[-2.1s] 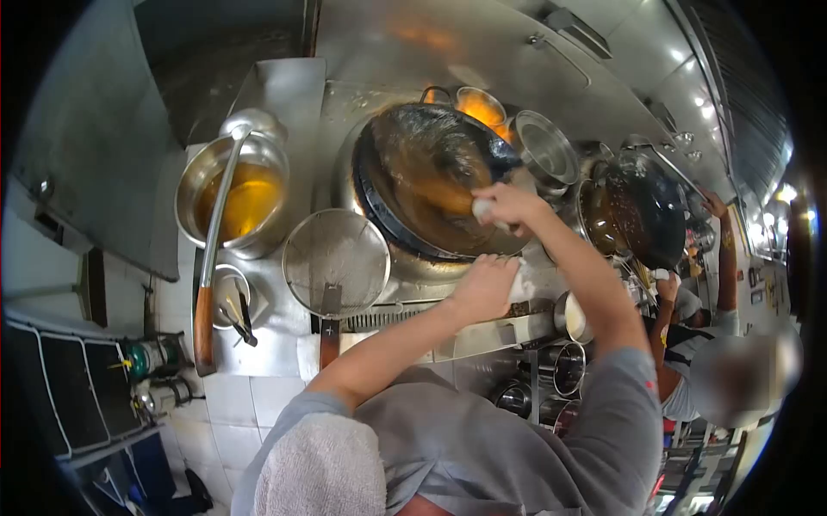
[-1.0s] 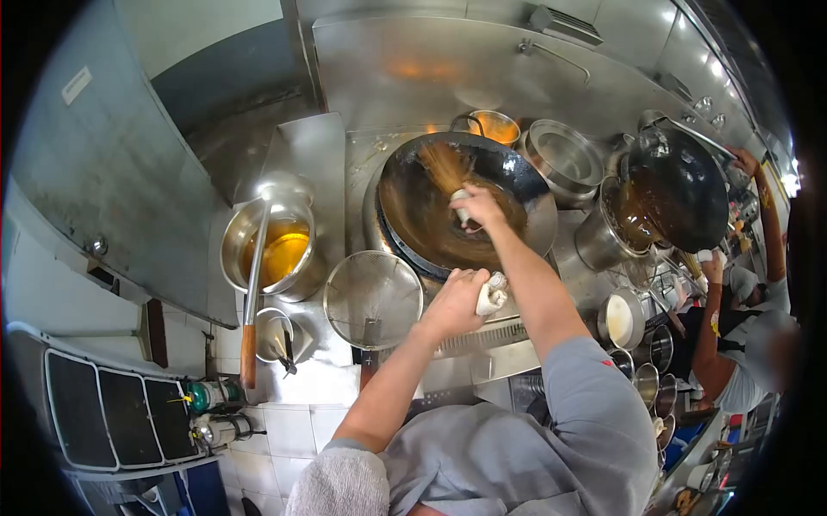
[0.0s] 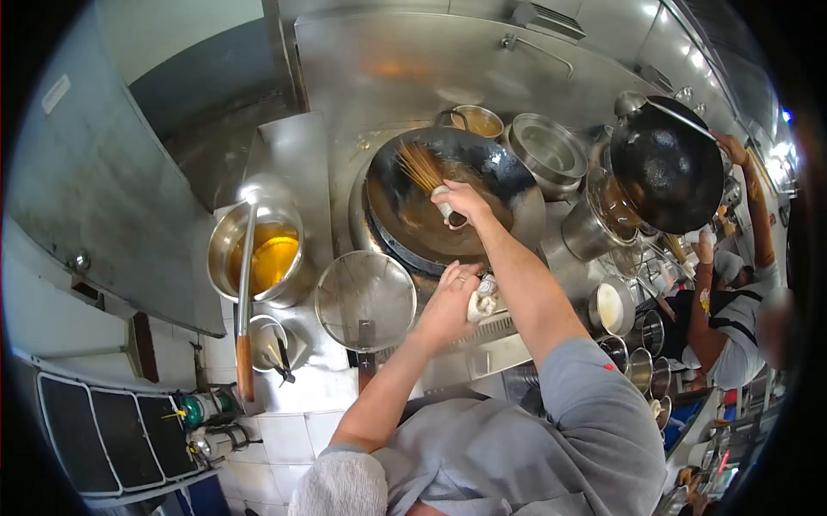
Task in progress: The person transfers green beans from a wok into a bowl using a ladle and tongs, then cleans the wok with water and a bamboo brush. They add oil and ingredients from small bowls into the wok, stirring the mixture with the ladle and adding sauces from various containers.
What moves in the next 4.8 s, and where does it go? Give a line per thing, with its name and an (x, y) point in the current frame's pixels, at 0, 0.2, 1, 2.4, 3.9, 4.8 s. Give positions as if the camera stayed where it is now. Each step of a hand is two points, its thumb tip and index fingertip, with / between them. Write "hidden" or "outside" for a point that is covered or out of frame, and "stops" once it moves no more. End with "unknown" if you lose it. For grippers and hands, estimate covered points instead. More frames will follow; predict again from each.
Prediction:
large black wok: (454, 199) (450, 201) (459, 201) (444, 198) (430, 187) (440, 175)
bamboo wok brush: (428, 179) (430, 220) (487, 181) (539, 261) (524, 171) (517, 260)
small white cloth: (483, 298) (477, 313) (468, 272) (430, 275) (448, 326) (440, 307)
left hand: (475, 313)/(480, 284) (482, 324)/(477, 299) (474, 254)/(476, 259) (441, 267)/(439, 263) (459, 321)/(446, 313) (452, 310)/(436, 296)
right hand: (435, 202)/(443, 182) (457, 240)/(449, 217) (515, 202)/(508, 177) (564, 309)/(564, 286) (570, 250)/(578, 204) (575, 282)/(549, 251)

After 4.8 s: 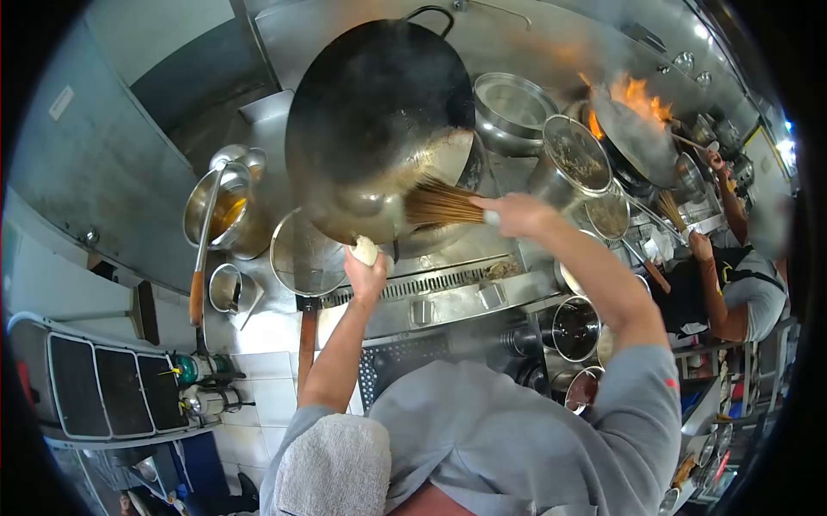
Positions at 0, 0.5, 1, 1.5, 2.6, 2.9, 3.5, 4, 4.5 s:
large black wok: (380, 132) (378, 134) (386, 147) (389, 147) (392, 152) (392, 152) (392, 152) (405, 153) (445, 179)
bamboo wok brush: (452, 206) (474, 186) (522, 242) (503, 234) stops
small white cloth: (366, 250) (377, 253) (386, 232) (387, 214) (380, 296) (367, 303) stops
long steel ladle with wooden handle: (207, 226) (207, 226) (207, 226) (207, 226) (251, 224) (252, 231) (365, 179) (456, 171) (491, 236)
left hand: (377, 253)/(360, 239) (387, 253)/(368, 240) (391, 225)/(388, 218) (399, 200)/(409, 197) (383, 312)/(376, 301) (386, 303)/(376, 291) (385, 312)/(361, 278) (431, 239)/(420, 209) (480, 349)/(489, 326)
right hand: (503, 223)/(470, 190) (531, 208)/(500, 179) (533, 278)/(542, 246) (387, 214)/(380, 194) (238, 263)/(239, 245) (242, 267)/(243, 251) (383, 215)/(365, 199) (489, 217)/(470, 189) (530, 327)/(514, 292)

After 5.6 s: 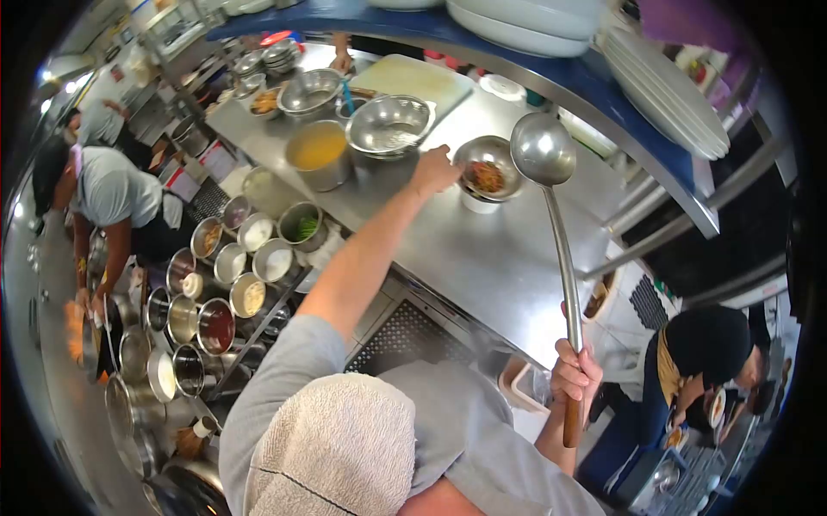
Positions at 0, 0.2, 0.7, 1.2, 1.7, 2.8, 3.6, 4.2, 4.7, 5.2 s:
long steel ladle with wooden handle: (563, 258) (581, 266) (532, 242) (231, 296) (175, 271) (151, 292) (177, 487) (179, 482) (142, 474) (127, 453)
small steel ingredient bowl: (490, 169) (493, 169) (441, 141) (244, 336) (220, 393) (217, 462) outside outside outside outside
left hand: (463, 165)/(449, 153) (470, 166)/(454, 162) (424, 147)/(421, 149) (243, 360)/(242, 354) (231, 417)/(232, 421) (235, 482)/(233, 480) outside outside outside outside
right hand: (588, 351)/(568, 311) (599, 367)/(584, 325) (577, 346)/(551, 304) (292, 324)/(284, 314) (193, 279)/(193, 266) (166, 258)/(166, 270) (198, 470)/(178, 472) (197, 467)/(179, 470) (158, 471)/(144, 463) (133, 456)/(133, 454)

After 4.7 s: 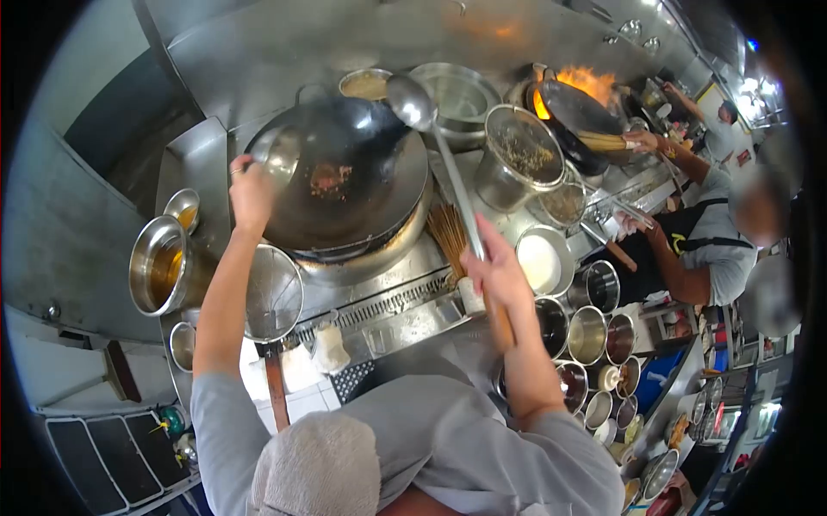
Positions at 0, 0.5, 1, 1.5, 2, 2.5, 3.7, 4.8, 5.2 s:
long steel ladle with wooden handle: (459, 193) (461, 116) (488, 121) (412, 211) (424, 206) (440, 212) (426, 225) (415, 260) (400, 206)
small steel ingredient bowl: (278, 157) (230, 200) (272, 190) (321, 175) (316, 184) (297, 156) (275, 158) outside outside
left hand: (263, 174)/(260, 172) (210, 233)/(210, 238) (258, 203)/(253, 200) (312, 184)/(303, 184) (300, 182)/(298, 181) (280, 164)/(276, 156) (273, 186)/(273, 184) outside (340, 443)/(334, 440)
right hand: (463, 257)/(475, 211) (455, 126)/(455, 125) (505, 119)/(501, 122) (448, 243)/(431, 226) (452, 246)/(436, 223) (470, 248)/(449, 222) (445, 305)/(451, 260) (402, 291)/(410, 295) (393, 226)/(399, 220)

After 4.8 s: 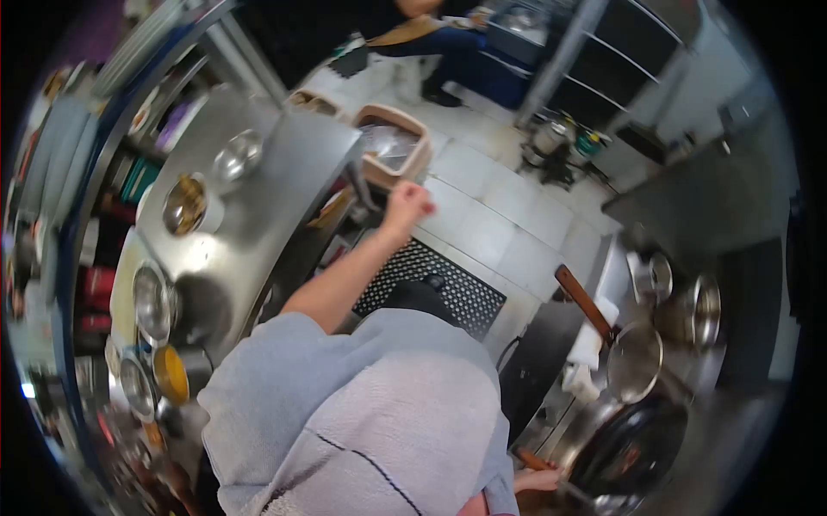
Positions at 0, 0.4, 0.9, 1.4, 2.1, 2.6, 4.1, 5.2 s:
long steel ladle with wooden handle: (569, 485) (596, 498) (613, 481) (615, 485) (597, 503) (607, 492) (596, 481) (596, 481)
left hand: (426, 193)/(422, 193) (586, 378)/(590, 376) (600, 442)/(602, 442) (622, 455)/(623, 461) (607, 476)/(608, 467) (606, 472)/(606, 464) (510, 407)/(511, 409) (491, 410)/(494, 412)
right hand: (565, 465)/(555, 465) (597, 490)/(592, 493) (599, 475)/(601, 475) (595, 486)/(599, 483) (583, 499)/(588, 499) (585, 493)/(593, 498) (267, 487)/(267, 485) (273, 484)/(273, 482)

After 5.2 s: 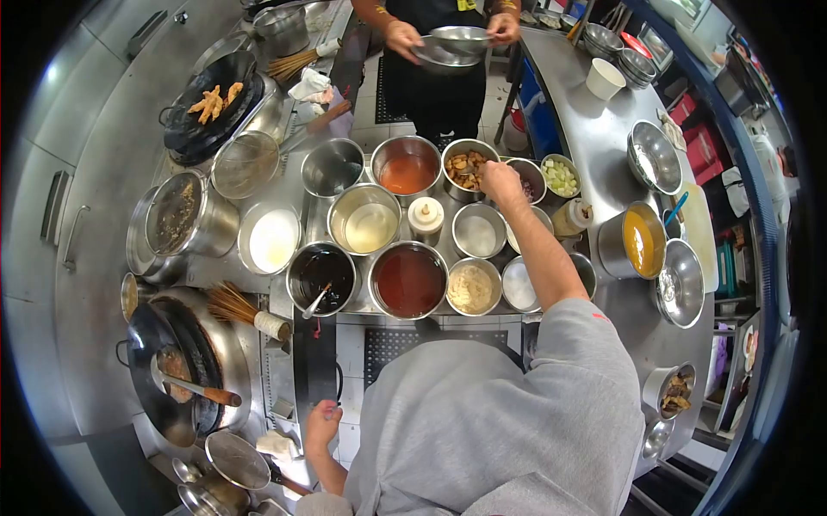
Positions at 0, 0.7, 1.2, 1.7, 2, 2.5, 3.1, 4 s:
long steel ladle with wooden handle: (189, 386) (189, 386) (189, 386) (189, 386) (189, 386) (189, 386) (188, 389) (167, 379)
small metal spoon: (479, 172) (476, 164) (344, 183) (144, 348) (181, 268) (472, 174) hidden hidden
left hand: (340, 412)/(334, 405) (337, 411)/(332, 403) (324, 420)/(321, 412) (295, 454)/(291, 443) (296, 451)/(290, 440) (329, 445)/(318, 431) (297, 453)/(287, 445) (212, 437)/(202, 430)
right hand: (487, 178)/(487, 177) (487, 175)/(486, 168) (373, 180)/(366, 170) (154, 341)/(154, 340) (207, 279)/(208, 271) (493, 174)/(484, 165) (208, 394)/(193, 382) (186, 389)/(180, 382)

